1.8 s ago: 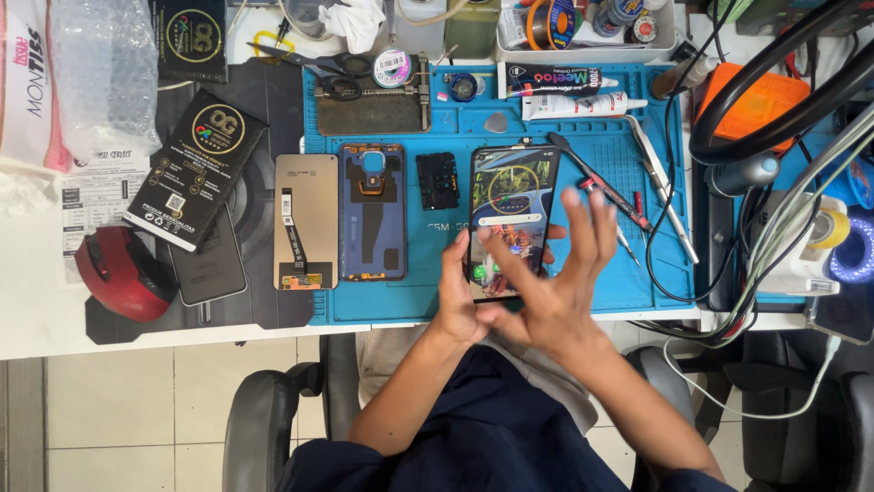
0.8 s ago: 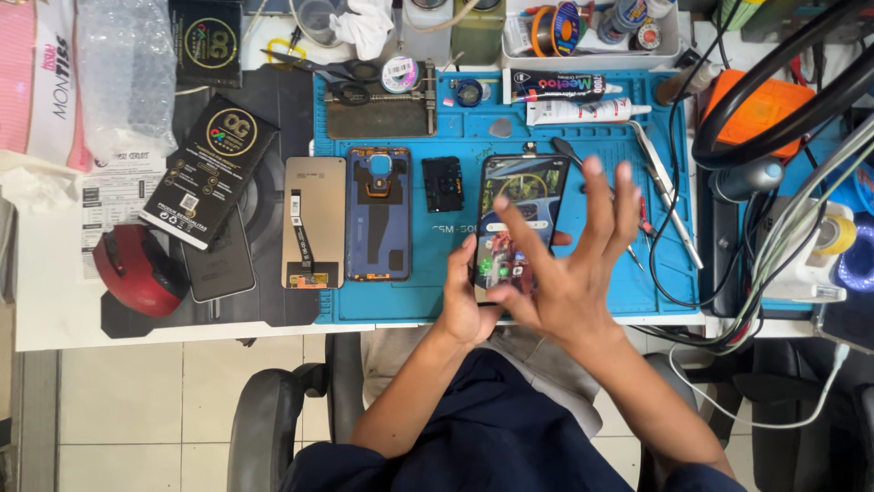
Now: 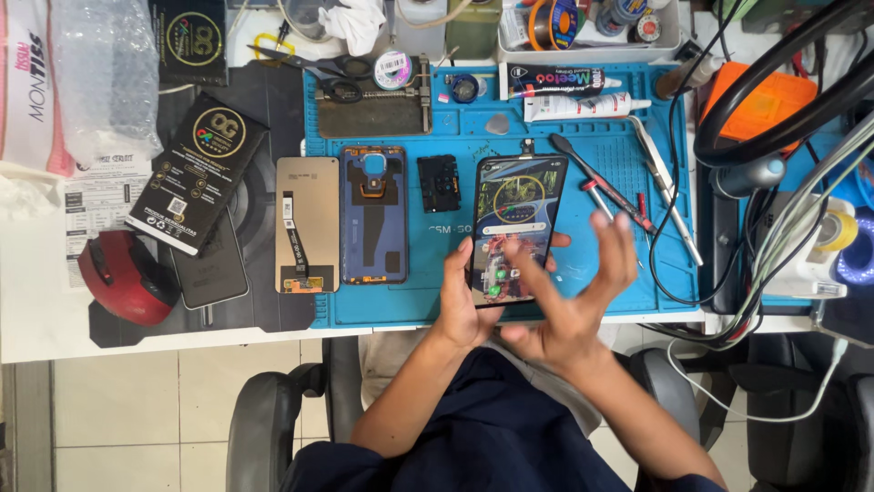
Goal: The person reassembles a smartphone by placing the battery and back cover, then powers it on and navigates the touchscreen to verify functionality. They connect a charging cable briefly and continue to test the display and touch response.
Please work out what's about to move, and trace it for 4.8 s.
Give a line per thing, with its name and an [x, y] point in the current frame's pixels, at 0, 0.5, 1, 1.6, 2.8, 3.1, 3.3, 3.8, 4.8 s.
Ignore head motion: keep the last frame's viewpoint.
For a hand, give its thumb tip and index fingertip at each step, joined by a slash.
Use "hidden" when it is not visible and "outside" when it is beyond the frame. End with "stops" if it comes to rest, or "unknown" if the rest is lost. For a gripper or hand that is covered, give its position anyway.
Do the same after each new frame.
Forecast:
black smartphone with printed screen film: [516, 230] [510, 229] [518, 231] [520, 232] [495, 221] [496, 221] [495, 220] [503, 224] [521, 232]
left hand: [463, 237]/[531, 231] [460, 233]/[536, 224] [463, 234]/[532, 228] [465, 234]/[538, 227] [448, 226]/[524, 217] [448, 226]/[523, 211] [448, 226]/[522, 211] [453, 229]/[526, 217] [470, 242]/[516, 234]
right hand: [502, 329]/[516, 245] [500, 346]/[513, 275] [526, 268]/[552, 186] [528, 319]/[542, 251] [478, 361]/[489, 297] [501, 348]/[513, 287] [484, 343]/[495, 283] [503, 307]/[512, 247] [528, 249]/[542, 179]

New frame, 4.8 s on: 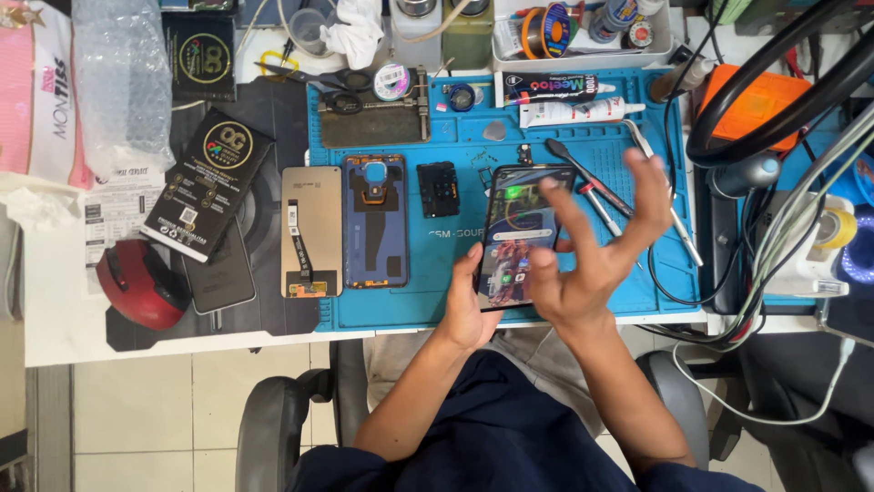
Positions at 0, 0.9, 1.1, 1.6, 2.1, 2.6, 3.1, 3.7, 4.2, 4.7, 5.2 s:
left hand: [473, 248]/[518, 239] [467, 237]/[537, 236] [465, 237]/[535, 232] [464, 234]/[534, 223] [464, 238]/[534, 231] [464, 235]/[535, 227] [463, 237]/[535, 235] [464, 235]/[535, 224] stops
right hand: [525, 252]/[538, 184] [490, 327]/[499, 268] [528, 322]/[540, 251] [525, 315]/[537, 266] [504, 330]/[517, 274] [514, 317]/[532, 270] [501, 325]/[514, 275] [514, 315]/[535, 272] [515, 318]/[533, 274] [500, 330]/[517, 279] [511, 314]/[534, 264]

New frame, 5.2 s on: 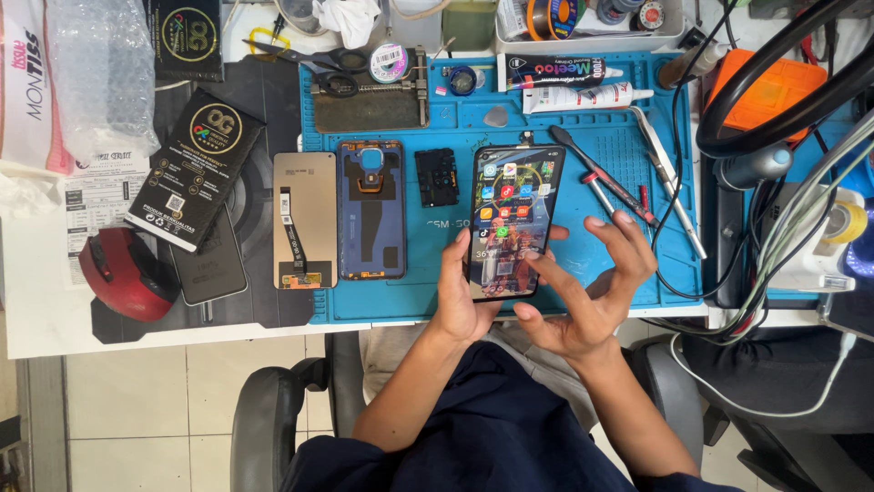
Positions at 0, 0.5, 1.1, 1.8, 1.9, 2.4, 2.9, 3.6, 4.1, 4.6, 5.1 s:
right hand: [511, 307]/[535, 255] [518, 270]/[550, 224] [509, 274]/[538, 222] [550, 257]/[583, 182] [548, 257]/[579, 186] [519, 261]/[545, 200] [519, 258]/[543, 200] [531, 261]/[555, 200] [540, 276]/[559, 216] [515, 330]/[524, 281] [513, 309]/[532, 266]

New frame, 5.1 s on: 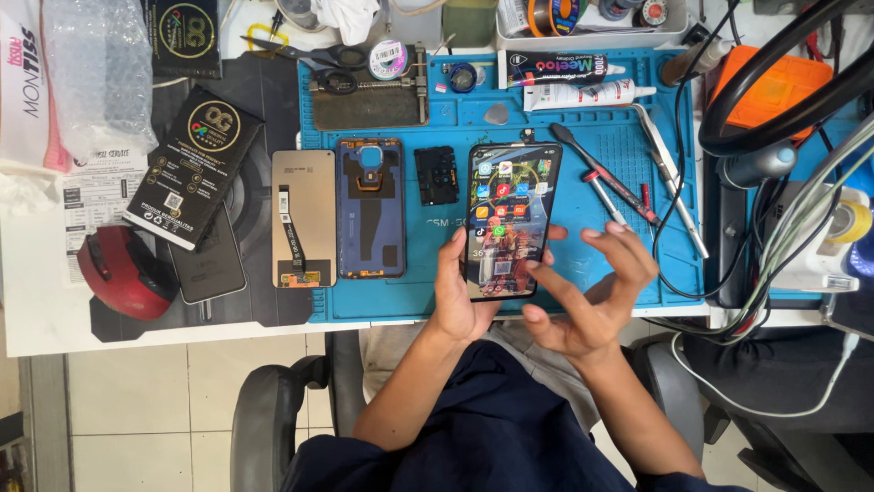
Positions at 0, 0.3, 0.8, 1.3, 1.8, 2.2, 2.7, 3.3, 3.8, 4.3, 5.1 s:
right hand: [514, 307]/[532, 264] [495, 346]/[506, 279] [500, 321]/[517, 272] [495, 322]/[514, 261] [605, 473]/[559, 354] outside outside [604, 264]/[605, 200] [564, 201]/[573, 157] [533, 263]/[584, 183] [526, 275]/[586, 195]

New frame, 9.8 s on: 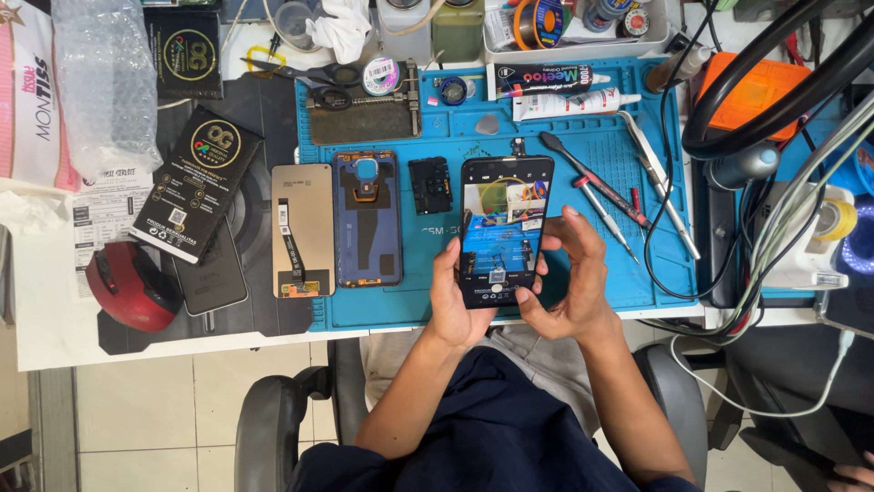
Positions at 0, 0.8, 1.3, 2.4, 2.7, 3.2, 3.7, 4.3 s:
left hand: [451, 235]/[523, 215] [451, 235]/[528, 230] stops
right hand: [516, 283]/[572, 210] [516, 284]/[571, 210] [515, 284]/[572, 209] [507, 289]/[568, 214] [496, 299]/[572, 219] [485, 309]/[573, 220] stops

